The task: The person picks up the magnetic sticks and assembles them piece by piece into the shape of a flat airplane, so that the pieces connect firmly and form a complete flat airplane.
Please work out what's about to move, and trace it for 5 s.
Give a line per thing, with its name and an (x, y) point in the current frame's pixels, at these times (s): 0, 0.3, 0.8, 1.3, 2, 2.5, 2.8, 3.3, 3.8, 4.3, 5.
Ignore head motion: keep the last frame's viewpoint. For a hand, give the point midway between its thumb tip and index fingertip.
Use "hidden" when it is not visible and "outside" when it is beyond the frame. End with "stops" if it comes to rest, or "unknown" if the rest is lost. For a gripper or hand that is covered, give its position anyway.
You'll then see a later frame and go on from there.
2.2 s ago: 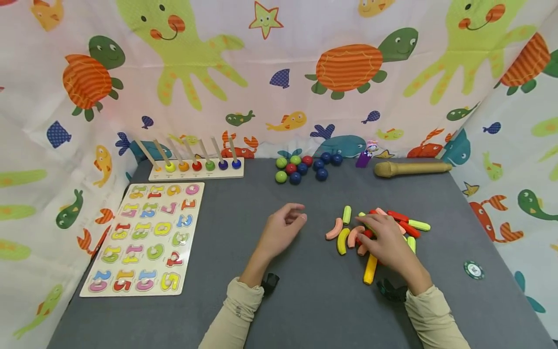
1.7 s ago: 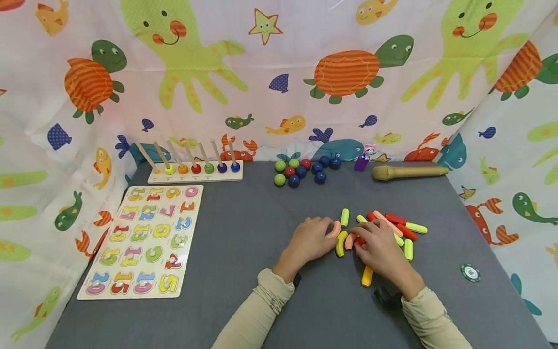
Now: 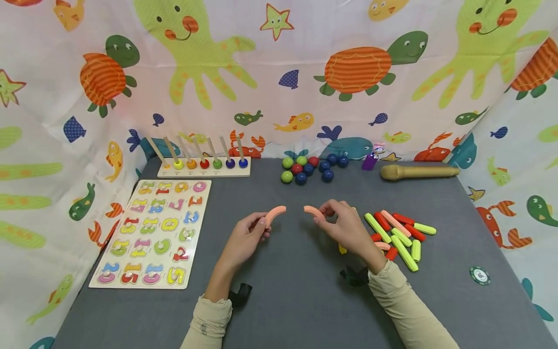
pink curved magnetic stick: (275, 212) (276, 213) (273, 218) (267, 220) (255, 246) (254, 246) (249, 244) (244, 244) (241, 244) stops
pink curved magnetic stick: (314, 211) (299, 212) (292, 217) (284, 217) (269, 220) (261, 218) (253, 214) (244, 213) stops
short red magnetic stick: (376, 238) (376, 238) (376, 238) (376, 238) (376, 238) (376, 238) (376, 238) (376, 238) (376, 238) (366, 235) (321, 213)
left hand: (272, 218) (272, 219) (277, 221) (272, 223) (266, 226) (262, 220) (255, 219) (247, 218) stops
right hand: (318, 217) (304, 219) (295, 220) (288, 221) (271, 222) (270, 217) (300, 213) (343, 206) (359, 217) (364, 241) (319, 215)

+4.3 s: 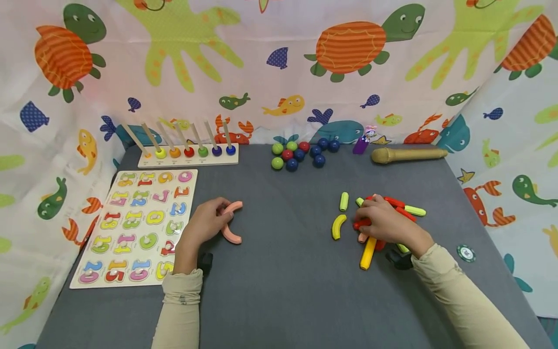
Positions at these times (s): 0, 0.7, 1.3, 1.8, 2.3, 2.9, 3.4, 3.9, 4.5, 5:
pink curved magnetic stick: (231, 237) (231, 239) (231, 237) (234, 236) (236, 222) (231, 208) stops
pink curved magnetic stick: (233, 207) (233, 207) (234, 206) (234, 205) (236, 194) (231, 183) stops
short red magnetic stick: (361, 224) (315, 202) (265, 200) (251, 201) (254, 192) (247, 180) stops
short red magnetic stick: (380, 244) (380, 244) (380, 244) (380, 244) (380, 244) (380, 244) (380, 244) (385, 241) (335, 219) (273, 213)
left hand: (235, 210) (236, 210) (237, 208) (238, 207) (239, 196) (234, 186) (232, 199) (240, 211) stops
right hand: (357, 227) (311, 204) (264, 203) (250, 204) (256, 191) (348, 199) (387, 242) (384, 244) (335, 221) (276, 214)

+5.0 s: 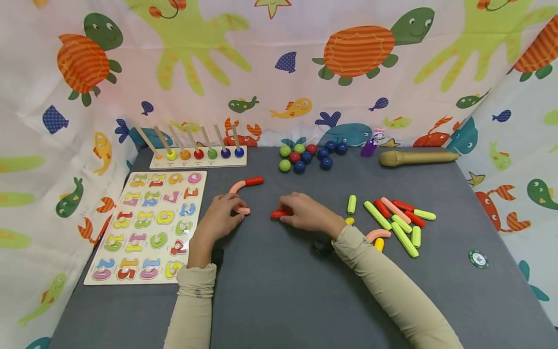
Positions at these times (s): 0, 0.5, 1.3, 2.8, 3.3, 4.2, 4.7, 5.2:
pink curved magnetic stick: (242, 210) (242, 211) (236, 214) (229, 210) stops
short red magnetic stick: (280, 214) (257, 211) stops
red magnetic ball: (294, 157) (294, 157) (293, 156) (267, 172) (263, 173) (260, 179) stops
left hand: (248, 212) (249, 212) (245, 214) (255, 182) (254, 181) (249, 193) (257, 213) (257, 211)
right hand: (282, 216) (259, 213) (292, 159) (269, 174) (265, 176) (306, 147) (312, 151) (309, 151)

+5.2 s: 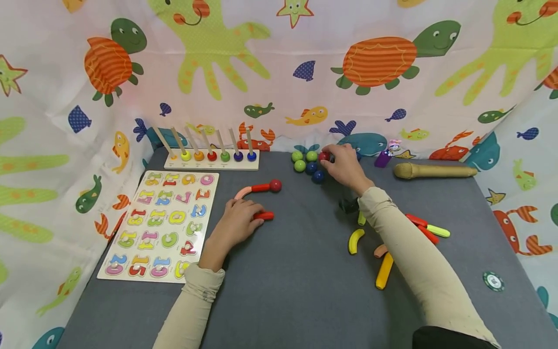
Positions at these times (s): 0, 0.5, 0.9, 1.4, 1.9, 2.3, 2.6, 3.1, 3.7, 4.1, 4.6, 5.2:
short red magnetic stick: (264, 215) (264, 216) (264, 216) (262, 220) (255, 225) stops
red magnetic ball: (276, 185) (276, 185) (276, 185) (276, 185) (276, 185) (276, 185) (274, 191) (271, 190) (270, 193) stops
red magnetic ball: (324, 157) (298, 188) (282, 210) (276, 220) (271, 224) stops
short lime green magnetic stick: (362, 218) (362, 218) (362, 218) (362, 218) (360, 214) (359, 212) (333, 204) (287, 185) (271, 180) stops
left hand: (268, 216) (268, 216) (268, 216) (265, 220) (259, 218) (264, 190) (272, 193) (270, 194) (270, 195) (270, 196) (272, 192) (274, 185)
right hand: (322, 158) (298, 189) (282, 211) (286, 214) (346, 204) (354, 209) (331, 202) (288, 186) (273, 180) (274, 180) (291, 166) (319, 173)

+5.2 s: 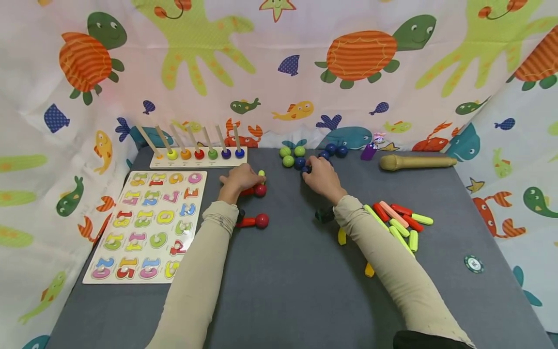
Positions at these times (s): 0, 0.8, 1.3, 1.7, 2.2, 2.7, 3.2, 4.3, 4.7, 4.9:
dark blue magnetic ball: (307, 169) (272, 164) (263, 164) (262, 164) (262, 164) (262, 164) (262, 164) (262, 164) (263, 167) hidden
yellow curved magnetic stick: (342, 237) (342, 237) (342, 237) (342, 237) (342, 237) (318, 218) (282, 177) (279, 168) stops
left hand: (263, 182) (264, 176) (265, 178) (265, 178) (265, 178) (265, 178) (265, 178) (264, 183) (269, 167) (277, 168)
right hand: (307, 168) (275, 162) (272, 161) (299, 162) (337, 216) (322, 220) (288, 179) (290, 159) (293, 160) (294, 163)

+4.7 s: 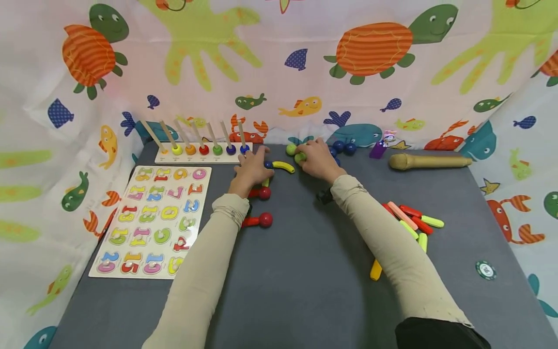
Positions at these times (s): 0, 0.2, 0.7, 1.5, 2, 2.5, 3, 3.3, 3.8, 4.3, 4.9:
long lime green magnetic stick: (383, 219) (383, 219) (383, 219) (383, 219) (370, 212) (320, 200) (299, 183) stops
left hand: (274, 164) (283, 165) (280, 163) (279, 162) (278, 162) (279, 163) (278, 164) (278, 164) (277, 164) (279, 157) (298, 184)
right hand: (299, 158) (300, 161) (296, 166) (378, 199) (372, 217) (320, 199) (300, 182) (300, 181) (302, 174) (305, 151) (313, 155)

